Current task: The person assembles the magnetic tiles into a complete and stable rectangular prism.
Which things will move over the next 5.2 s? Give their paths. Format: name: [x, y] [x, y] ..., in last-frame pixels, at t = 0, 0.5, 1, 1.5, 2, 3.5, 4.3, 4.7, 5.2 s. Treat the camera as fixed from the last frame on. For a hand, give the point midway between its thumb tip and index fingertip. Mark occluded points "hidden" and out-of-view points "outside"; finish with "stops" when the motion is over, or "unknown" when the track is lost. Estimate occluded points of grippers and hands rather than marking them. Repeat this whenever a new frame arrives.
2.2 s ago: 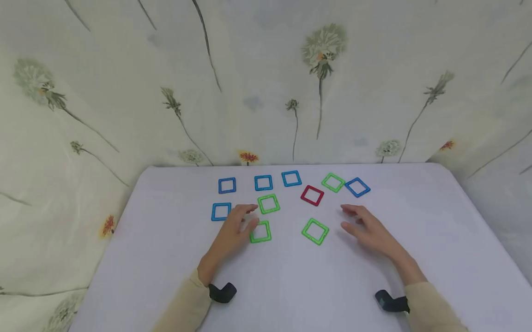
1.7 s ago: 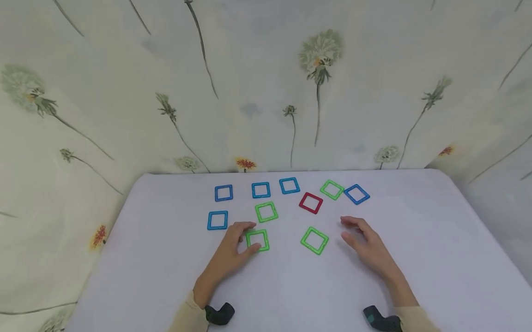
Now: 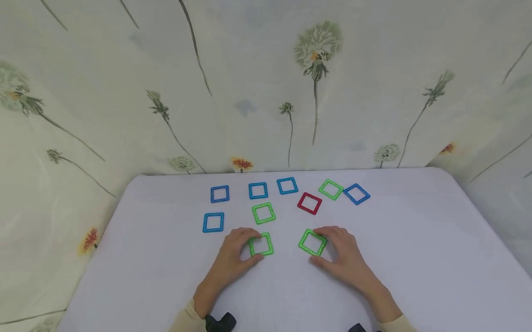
green square magnetic tile: [261, 245] [269, 245] [276, 243] [279, 242] [279, 242] [279, 240] stops
green square magnetic tile: [313, 243] [314, 243] [315, 242] [316, 241] [316, 239] [304, 238] [301, 239] stops
left hand: [273, 243] [281, 245] [289, 243] [292, 242] stops
right hand: [320, 241] [323, 241] [326, 241] [326, 241] [326, 240] [313, 242] stops

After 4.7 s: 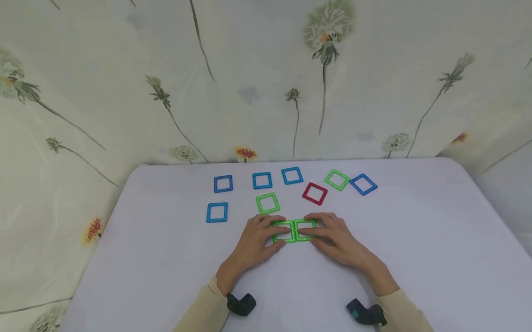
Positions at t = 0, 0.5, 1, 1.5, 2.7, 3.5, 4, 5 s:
left hand: [298, 233] [297, 232] [296, 232] [296, 231] [283, 216] [281, 203] stops

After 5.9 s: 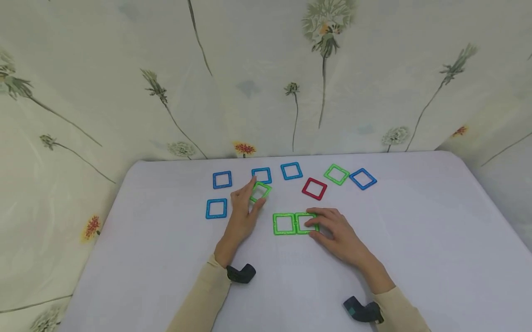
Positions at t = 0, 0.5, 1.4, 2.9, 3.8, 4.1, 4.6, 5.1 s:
green square magnetic tile: [260, 193] [255, 188] [257, 191] [266, 210] [269, 216] stops
left hand: [271, 187] [261, 181] [264, 183] [281, 207] [285, 215] [286, 217] stops

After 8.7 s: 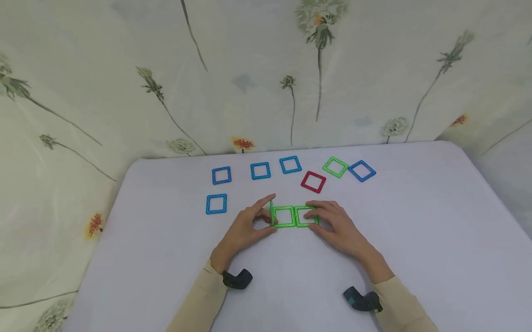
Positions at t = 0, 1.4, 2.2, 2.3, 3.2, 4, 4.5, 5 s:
left hand: [285, 212] [282, 220] stops
right hand: [316, 221] [315, 222] [318, 217] [320, 214] [331, 185] [326, 185] [325, 188] [325, 189]

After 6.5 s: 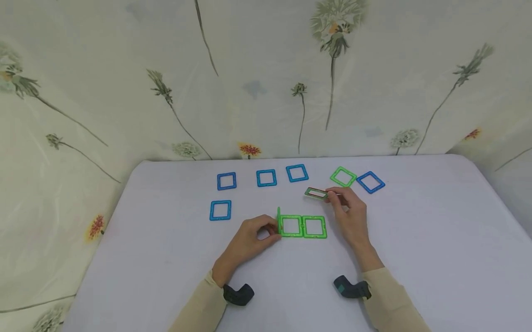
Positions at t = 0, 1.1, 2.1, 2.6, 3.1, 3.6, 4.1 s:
red square magnetic tile: [316, 194] [311, 199] [301, 204] [298, 207] [297, 209] stops
right hand: [336, 192] [330, 196] [320, 202] [318, 203] [315, 205] stops

